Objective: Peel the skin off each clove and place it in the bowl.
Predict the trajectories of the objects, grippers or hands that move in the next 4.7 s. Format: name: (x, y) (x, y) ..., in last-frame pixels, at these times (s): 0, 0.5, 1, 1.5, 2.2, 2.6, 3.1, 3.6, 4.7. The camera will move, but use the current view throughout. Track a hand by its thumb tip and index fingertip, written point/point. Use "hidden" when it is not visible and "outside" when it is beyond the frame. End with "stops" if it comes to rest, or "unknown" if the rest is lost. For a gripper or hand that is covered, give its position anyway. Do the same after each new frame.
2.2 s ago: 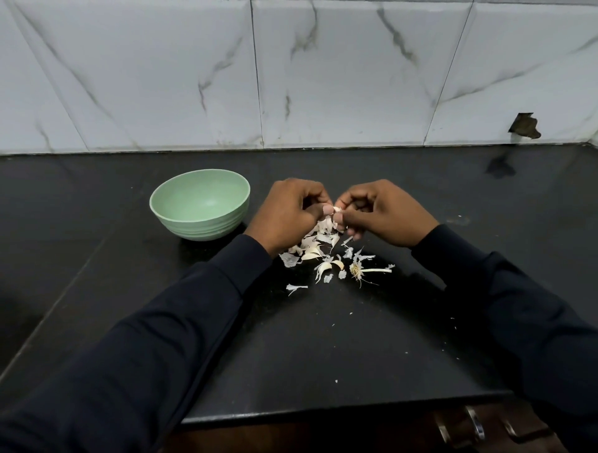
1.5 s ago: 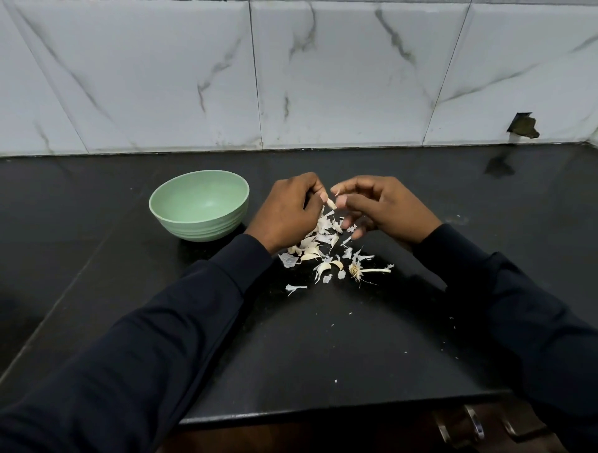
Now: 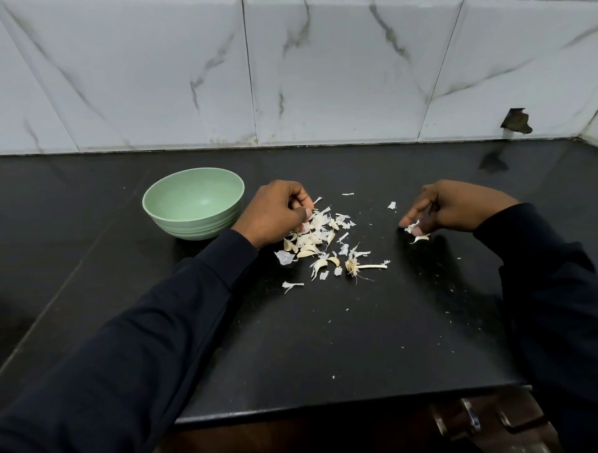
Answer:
garlic root base with dry stalk: (359, 266) (359, 266) (359, 266) (359, 266) (359, 266) (359, 266) (359, 266) (359, 266) (298, 200)
slender garlic clove: hidden hidden hidden hidden hidden (330, 208) (330, 210) (409, 191) (442, 228)
left hand: (303, 211)/(307, 212) (304, 212)/(308, 213) (303, 211)/(308, 213) (309, 213)/(310, 212) (301, 209)/(308, 210) (329, 203)/(321, 210) (326, 210)/(321, 221) (354, 238)/(350, 231) (281, 202)/(286, 208)
right hand: (414, 234)/(403, 225) (416, 227)/(409, 227) (425, 216)/(417, 224) (332, 221)/(344, 217) (337, 237)/(329, 236) (334, 222)/(334, 221) (333, 210)/(330, 208) (408, 198)/(407, 209) (318, 263)/(320, 257)

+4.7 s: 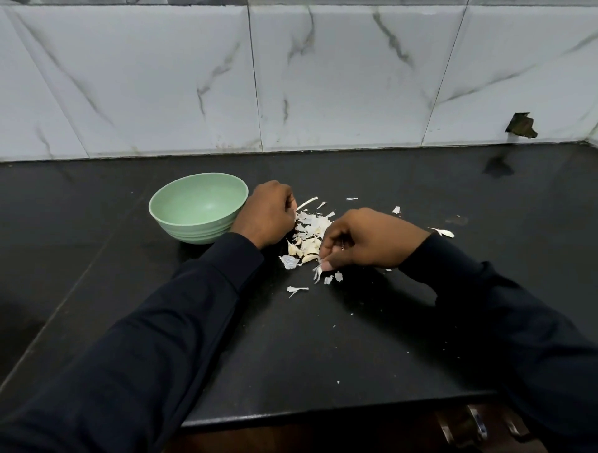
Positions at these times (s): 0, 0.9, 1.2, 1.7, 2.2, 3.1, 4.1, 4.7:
pale garlic clove: hidden hidden hidden hidden (311, 256) (336, 221) (424, 232) hidden
yellowish crescent garlic clove: hidden hidden (337, 267) (340, 264) (343, 260) (371, 277) hidden (373, 271)
left hand: (286, 207)/(291, 213) (323, 270)/(319, 258) (312, 257)/(314, 259) (317, 223)/(314, 225) (304, 271)/(310, 270) (330, 218)/(328, 219) (371, 272)/(369, 277) (317, 217)/(321, 220)
right hand: (322, 267)/(325, 261) (339, 266)/(341, 262) (344, 266)/(341, 263) (342, 280)/(351, 272) (350, 262)/(356, 260) (341, 227)/(332, 221) (435, 222)/(427, 219) (373, 282)/(364, 266)

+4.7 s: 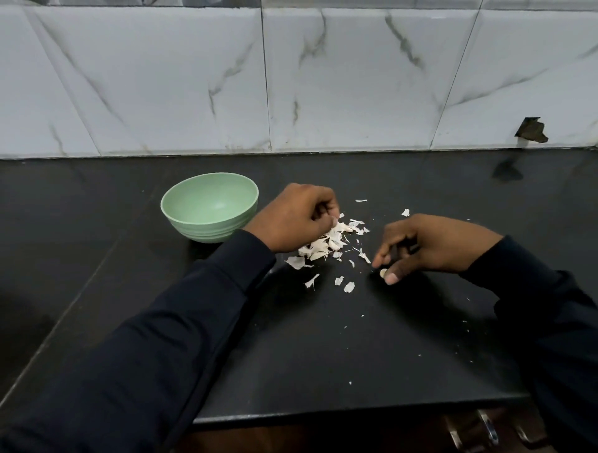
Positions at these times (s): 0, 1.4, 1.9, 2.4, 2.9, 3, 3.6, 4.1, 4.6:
curved garlic clove with pointed tip: hidden (321, 252) (323, 245) (335, 223) (336, 231) (338, 226) (336, 212) (388, 229) (382, 228)
left hand: (328, 218)/(332, 221) (318, 257)/(310, 245) (324, 252)/(315, 247) (332, 225)/(319, 234) (332, 233)/(322, 241) (332, 229)/(319, 238) (340, 214)/(322, 230) (322, 220)/(307, 231) (330, 257)/(335, 249)
right hand: (384, 283)/(375, 267) (322, 261)/(322, 249) (321, 254)/(331, 252) (345, 227)/(341, 225) (342, 232)/(348, 234) (345, 226)/(352, 228) (335, 218)/(347, 225) (387, 204)/(390, 214) (394, 224)/(393, 230)

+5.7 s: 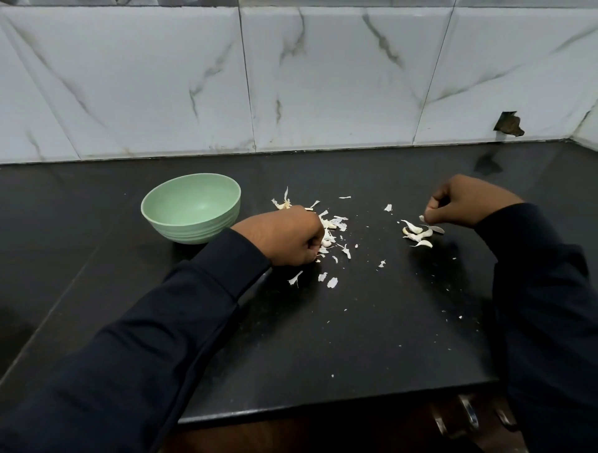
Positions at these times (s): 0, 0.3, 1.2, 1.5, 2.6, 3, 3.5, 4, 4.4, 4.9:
thin garlic clove: hidden hidden hidden hidden (282, 249) (282, 249) (282, 249) (282, 249) (282, 248) (312, 210)
left hand: (311, 247)/(306, 251) (320, 226)/(319, 232) (305, 243)/(300, 240) (305, 253)/(300, 248) (325, 208)/(321, 208) (312, 201)/(309, 207) (288, 192)/(290, 209) (283, 220)/(283, 216) (273, 241)/(279, 246) (312, 209)/(309, 209)
right hand: (426, 222)/(433, 224) (421, 201)/(423, 208) (419, 209)/(417, 212) (416, 218)/(415, 219) (326, 219)/(323, 215) (324, 206)/(323, 207) (321, 207)/(324, 219) (323, 212)/(326, 217) (322, 214)/(324, 219) (313, 217)/(315, 206)

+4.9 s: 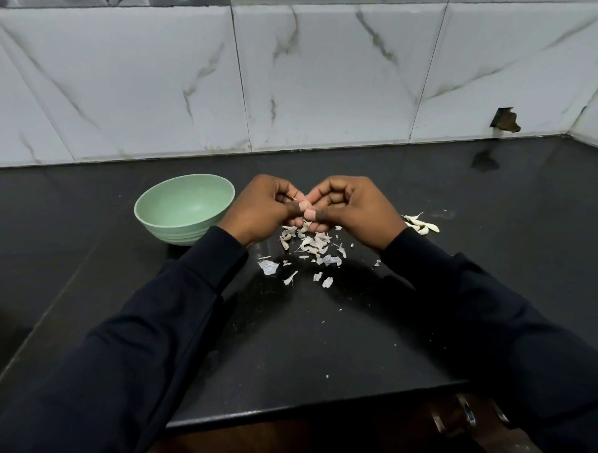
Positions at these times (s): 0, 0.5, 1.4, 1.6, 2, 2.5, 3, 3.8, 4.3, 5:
thin garlic clove: (306, 209) (309, 208) (310, 192) (316, 195) (350, 197) (427, 224) hidden hidden hidden hidden
cream garlic clove: (285, 244) (285, 244) (285, 244) (285, 244) (285, 244) (285, 244) (284, 244) (278, 213) (274, 194) (312, 187)
left hand: (306, 208)/(303, 209) (317, 205)/(312, 208) (305, 194)/(312, 198) (310, 198)/(314, 197) (321, 205)/(315, 196) (277, 185)/(283, 190) (283, 248)/(280, 233) (291, 235)/(290, 235) (265, 189)/(270, 200) (305, 196)/(304, 195)
right hand: (308, 216)/(310, 206) (307, 216)/(314, 201) (324, 194)/(324, 190) (327, 203)/(316, 201) (357, 202)/(354, 203) (446, 205)/(429, 215) (327, 210)/(326, 213) (300, 231)/(309, 227) (290, 217)/(301, 218) (311, 194)/(302, 191)

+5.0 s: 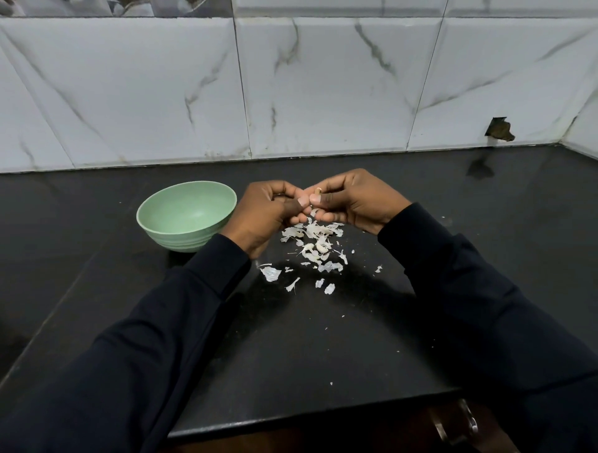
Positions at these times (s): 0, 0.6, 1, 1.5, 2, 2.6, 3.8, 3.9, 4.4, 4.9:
cream garlic clove: (314, 194) (333, 189) (324, 202) (344, 196) (414, 226) hidden hidden hidden hidden hidden
garlic clove with papery skin: hidden hidden hidden hidden hidden (297, 233) (310, 208) (310, 209) (311, 211) (311, 217)
left hand: (307, 204)/(306, 202) (315, 211)/(314, 202) (318, 213)/(317, 201) (325, 210)/(322, 206) (292, 184)/(293, 194) (297, 235)/(303, 230) (301, 209)/(304, 210) (302, 210)/(304, 212) (303, 214)/(305, 217) (294, 213)/(301, 220)
right hand: (312, 201)/(304, 198) (338, 191)/(331, 194) (322, 213)/(314, 215) (345, 191)/(345, 206) (436, 213)/(415, 219) (327, 231)/(321, 227) (332, 216)/(318, 215) (332, 218)/(322, 218) (322, 209)/(322, 220) (317, 206)/(308, 212)

